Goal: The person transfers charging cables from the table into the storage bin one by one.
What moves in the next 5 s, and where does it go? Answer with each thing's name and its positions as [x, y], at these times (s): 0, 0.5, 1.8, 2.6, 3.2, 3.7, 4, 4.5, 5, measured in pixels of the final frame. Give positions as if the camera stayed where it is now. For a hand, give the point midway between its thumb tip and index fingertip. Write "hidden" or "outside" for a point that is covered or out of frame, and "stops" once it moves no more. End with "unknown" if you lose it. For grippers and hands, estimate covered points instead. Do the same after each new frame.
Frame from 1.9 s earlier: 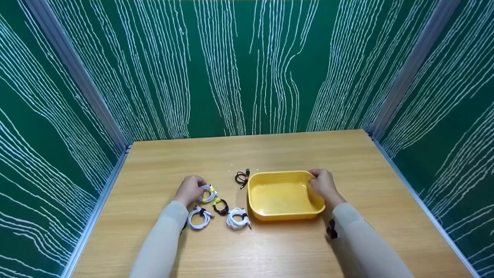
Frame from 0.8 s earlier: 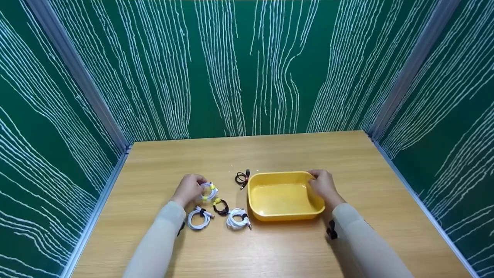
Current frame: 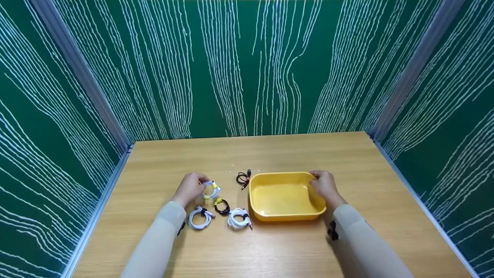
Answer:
coiled white cable with yellow ties: [210, 189] [211, 189] [216, 186] [220, 184] [220, 184] [223, 185] [224, 184] [228, 184] [231, 184]
left hand: [218, 183] [218, 183] [225, 180] [228, 176] [229, 176] [231, 177] [232, 178] [237, 177] [240, 177]

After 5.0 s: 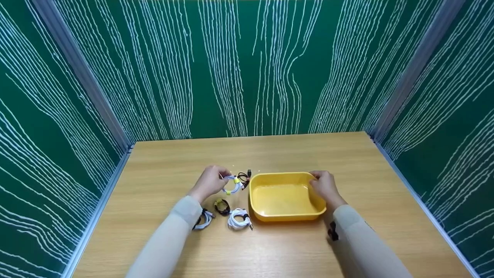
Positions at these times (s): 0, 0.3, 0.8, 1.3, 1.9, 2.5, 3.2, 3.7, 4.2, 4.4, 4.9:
coiled white cable with yellow ties: [232, 185] [235, 185] [240, 185] [242, 185] [246, 186] [250, 186] [254, 187] [258, 188] [262, 188] [262, 188] [266, 189]
left hand: [240, 178] [243, 177] [248, 177] [251, 178] [255, 178] [258, 179] [263, 180] [266, 180] [271, 180] [271, 180] [276, 181]

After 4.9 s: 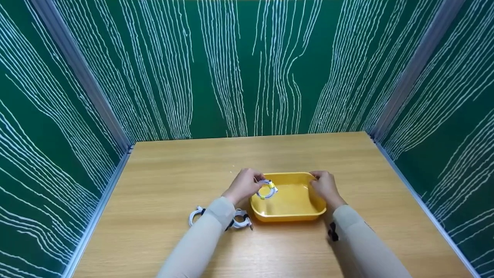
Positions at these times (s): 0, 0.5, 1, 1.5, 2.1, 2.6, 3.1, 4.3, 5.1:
coiled white cable with yellow ties: [266, 189] [269, 191] [273, 193] [277, 194] [281, 195] [285, 197] [290, 199] [300, 203] [305, 205]
left hand: [276, 182] [278, 184] [282, 185] [284, 185] [289, 187] [292, 189] [296, 191] [307, 194] [312, 197]

